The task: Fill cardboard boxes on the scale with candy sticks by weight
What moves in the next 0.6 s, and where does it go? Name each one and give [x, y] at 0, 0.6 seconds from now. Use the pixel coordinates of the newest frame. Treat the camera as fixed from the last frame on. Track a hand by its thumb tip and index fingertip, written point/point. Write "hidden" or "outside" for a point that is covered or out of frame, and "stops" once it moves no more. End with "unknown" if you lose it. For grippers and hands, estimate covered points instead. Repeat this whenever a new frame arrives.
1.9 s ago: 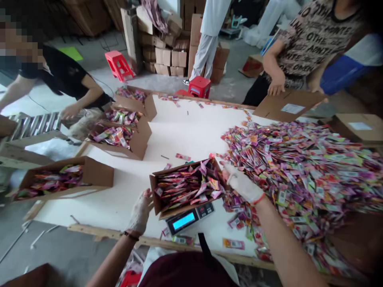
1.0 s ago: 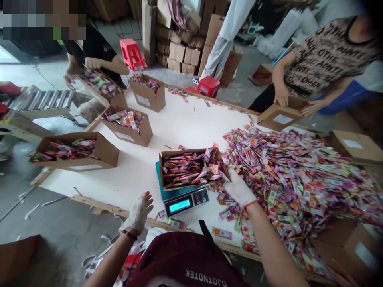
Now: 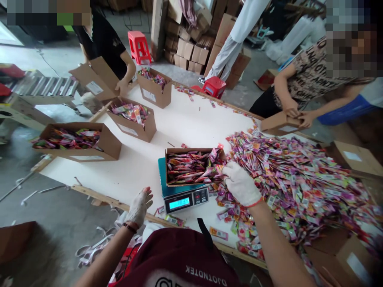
right hand: [226, 176]/[221, 178] [272, 191]/[271, 188]

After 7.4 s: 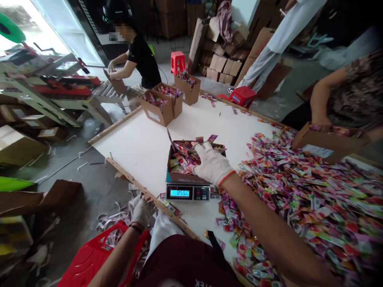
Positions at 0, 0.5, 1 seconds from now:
handful of candy sticks: [194, 148] [204, 156] [215, 164]
left hand: [144, 197]/[150, 198] [150, 196]/[155, 198] [154, 197]/[159, 199]

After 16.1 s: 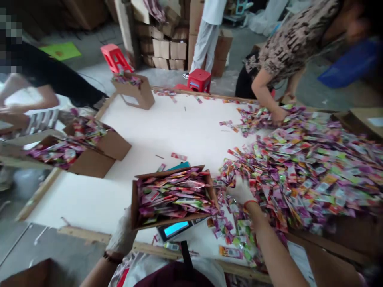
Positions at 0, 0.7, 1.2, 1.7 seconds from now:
left hand: [139, 213]/[135, 208] [120, 228]/[128, 222] [116, 229]/[122, 222] [114, 244]/[119, 236]
right hand: [225, 190]/[236, 180] [252, 203]/[249, 200] [238, 194]/[234, 181] unknown

